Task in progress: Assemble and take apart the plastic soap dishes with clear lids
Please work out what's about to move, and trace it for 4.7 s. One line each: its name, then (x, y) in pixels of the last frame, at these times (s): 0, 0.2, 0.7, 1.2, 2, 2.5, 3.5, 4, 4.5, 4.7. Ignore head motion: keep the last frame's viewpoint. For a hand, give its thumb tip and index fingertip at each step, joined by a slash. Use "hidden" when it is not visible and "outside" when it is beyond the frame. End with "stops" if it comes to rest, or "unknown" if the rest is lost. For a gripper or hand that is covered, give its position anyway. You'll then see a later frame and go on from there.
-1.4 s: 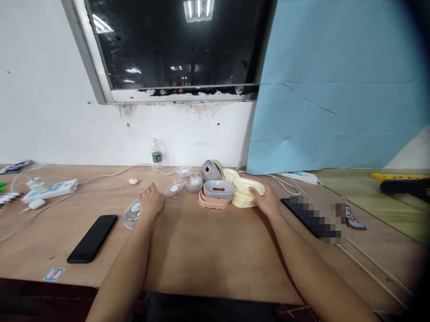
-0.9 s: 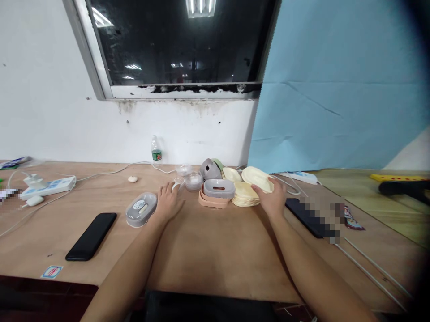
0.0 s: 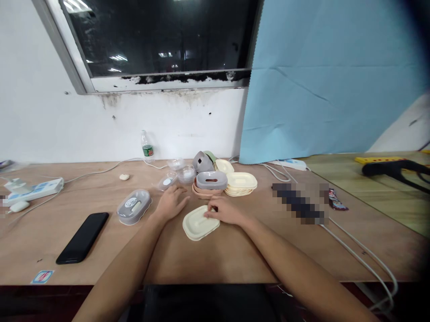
cream oval soap dish base: (200, 223) (198, 217) (195, 214) (192, 214) (192, 214) (192, 214) (192, 214) (186, 221) hidden hidden
clear oval lid with sticker: (167, 182) (169, 180) (168, 180) (193, 193) (193, 207) (183, 197) (166, 180) stops
gray slotted soap dish insert: (212, 180) (212, 180) (212, 180) (212, 180) (212, 180) (210, 180) (184, 209) (188, 208) stops
left hand: (187, 196)/(187, 190) (175, 190)/(174, 181) (166, 185)/(168, 177) (183, 186)/(185, 183) (187, 198)/(178, 207) unknown
right hand: (204, 215)/(210, 214) (205, 212)/(210, 212) (205, 211)/(203, 202) (207, 194)/(208, 203) (203, 212)/(211, 208) (215, 189)/(219, 179) (197, 217)/(194, 212) (198, 215)/(196, 211) (194, 227)/(196, 222) (195, 222)/(195, 214)

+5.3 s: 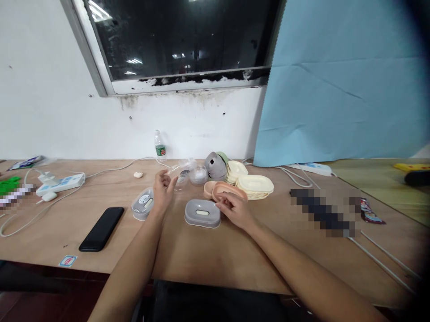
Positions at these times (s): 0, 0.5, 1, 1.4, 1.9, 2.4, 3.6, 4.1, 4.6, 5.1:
clear oval lid with sticker: (180, 174) (204, 205) (208, 211) (210, 214) (208, 214) (204, 214) (188, 217) (146, 191) (142, 185) (139, 187)
gray slotted soap dish insert: (202, 213) (202, 213) (208, 219) (210, 220) (207, 220) (204, 221) (188, 223) (147, 197) (143, 190) (140, 192)
pink slotted soap dish insert: (209, 188) (209, 188) (209, 188) (209, 188) hidden hidden hidden hidden (220, 200) (223, 201)
left hand: (177, 177)/(168, 171) (196, 192)/(195, 188) (201, 201)/(198, 208) (204, 205)/(199, 209) (203, 209)/(195, 208) (196, 207)/(195, 210) (182, 235)/(182, 211) (151, 206)/(138, 189) (151, 196)/(129, 180) (215, 209)/(212, 190)
right hand: (218, 203)/(216, 197) (214, 211)/(218, 212) (215, 233)/(208, 201) (218, 236)/(208, 202) (215, 234)/(205, 201) (210, 236)/(202, 201) (212, 221)/(207, 199) (213, 216)/(209, 199) (230, 193)/(229, 182) (258, 179)/(268, 169)

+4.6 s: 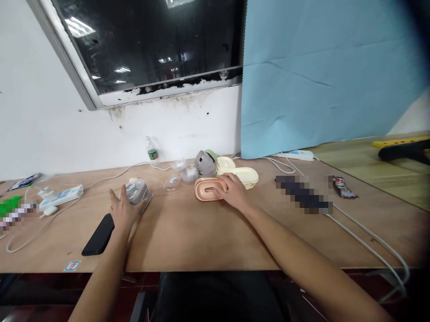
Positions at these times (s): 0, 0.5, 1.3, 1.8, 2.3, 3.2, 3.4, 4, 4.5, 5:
cream oval soap dish base: (247, 175) (240, 175) (244, 169) (209, 201) (203, 215) (199, 211) (199, 211) (199, 211) hidden hidden
pink slotted soap dish insert: (210, 189) (211, 189) (208, 183) (203, 181) (203, 181) (204, 183) (202, 181) (203, 189) (199, 209) (197, 206)
pink slotted soap dish insert: (208, 194) (211, 195) (210, 191) (209, 190) (207, 189) (207, 190) (206, 190) (206, 198) (208, 185) (208, 185)
left hand: (146, 198)/(124, 185) (204, 203)/(201, 185) (204, 189)/(197, 182) (191, 192)/(190, 189) (186, 188)/(185, 182) (197, 193)/(196, 187) (194, 192)/(192, 187) (190, 190)/(187, 187) (190, 204)/(180, 216) (179, 190)/(171, 182)
right hand: (217, 186)/(216, 177) (243, 171)/(250, 161) (258, 167)/(261, 166) (219, 187)/(218, 183) (214, 207)/(206, 198) (211, 198)/(210, 199) (211, 196)/(215, 200) (215, 188)/(219, 191) (205, 199)/(217, 209) (206, 199)/(216, 208)

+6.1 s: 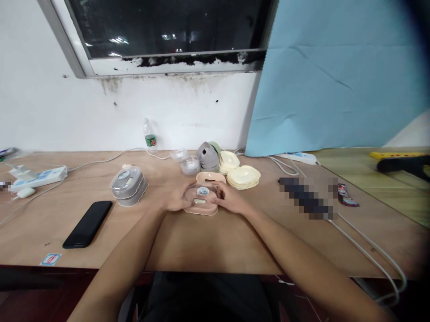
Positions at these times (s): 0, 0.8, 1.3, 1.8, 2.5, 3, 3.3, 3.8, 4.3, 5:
pink slotted soap dish insert: (201, 203) (200, 204) (200, 203) (176, 200) (144, 196) (150, 196) stops
clear oval lid with sticker: (201, 194) (200, 199) (200, 198) (175, 195) (145, 191) (149, 190) stops
cream oval soap dish base: (244, 175) (244, 175) (244, 175) (244, 175) (239, 177) (236, 174) (207, 185) (205, 208) (205, 206) (202, 214)
pink slotted soap dish insert: (212, 179) (212, 179) (212, 179) (210, 180) (209, 182) (209, 182) (209, 182) (209, 182) (211, 182) (205, 200)
left hand: (192, 203)/(197, 181) (198, 195)/(199, 186) (198, 194)/(197, 186) unknown
right hand: (210, 199)/(210, 184) (212, 212)/(206, 187) (211, 213)/(204, 185) (214, 192)/(212, 185) (235, 177)/(237, 171) (238, 173)/(237, 174) (223, 180)/(222, 184) (221, 187)/(219, 192) (216, 189)/(214, 189) (213, 209)/(207, 198)

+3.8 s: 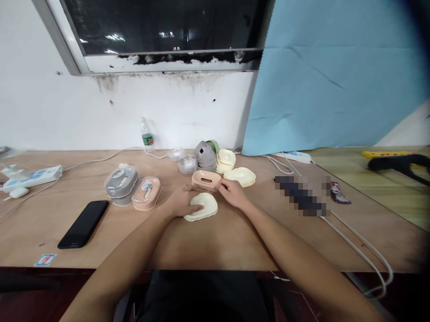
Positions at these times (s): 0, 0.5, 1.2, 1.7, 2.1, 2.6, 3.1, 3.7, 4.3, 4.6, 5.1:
pink slotted soap dish insert: (206, 181) (208, 180) (202, 198) stops
clear oval lid with sticker: (176, 155) (176, 155) (176, 155) (176, 155) (176, 155) (178, 156) (177, 158) (200, 187) (199, 194) stops
left hand: (203, 206)/(205, 192) (202, 197)/(201, 185) (203, 200)/(201, 188) (206, 207)/(205, 191) (203, 204)/(198, 190) (188, 172)/(188, 163) (183, 170)/(177, 168) (190, 185)/(184, 174) (191, 189)/(189, 195) (193, 191)/(187, 196) (194, 193)/(193, 182)
right hand: (219, 186)/(217, 190) (213, 188)/(212, 188) (211, 208)/(205, 197) (214, 214)/(204, 186) (211, 212)/(204, 185) (210, 212)/(204, 185) (211, 212)/(205, 183) (217, 181)/(216, 191) (210, 188)/(219, 200) stops

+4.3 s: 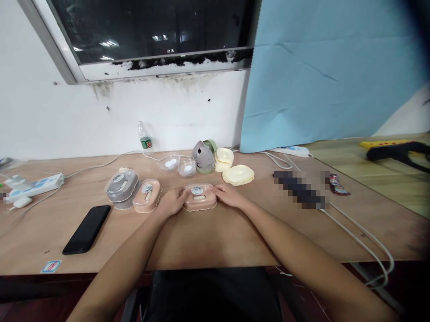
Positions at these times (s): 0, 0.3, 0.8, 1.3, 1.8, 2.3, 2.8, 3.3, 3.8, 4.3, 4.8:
pink slotted soap dish insert: (200, 200) (202, 200) (201, 199) (196, 202) (146, 188) (149, 187) (140, 193) stops
clear oval lid with sticker: (199, 194) (201, 195) (200, 194) (195, 197) (144, 182) (146, 181) (139, 187) stops
cream oval soap dish base: (238, 174) (238, 174) (238, 174) (238, 174) (238, 174) (238, 174) (239, 171) (238, 172) (231, 171) (201, 201) (199, 199)
left hand: (190, 190)/(189, 196) (192, 191)/(187, 197) (193, 194)/(192, 183) (192, 216)/(191, 189) (153, 196)/(137, 179) (166, 189)/(157, 178) (200, 191)/(197, 181) (201, 199)/(200, 191) (198, 193)/(197, 181) (195, 189)/(196, 184) (189, 183)/(186, 172)
right hand: (209, 188)/(219, 198) (211, 187)/(219, 198) (210, 187)/(219, 198) (209, 188)/(218, 197) (209, 194)/(212, 196) (221, 178)/(222, 179) (229, 182)/(230, 181) (232, 182)/(229, 179) (229, 173)/(228, 175) (215, 188)/(212, 185) (215, 193)/(207, 192)

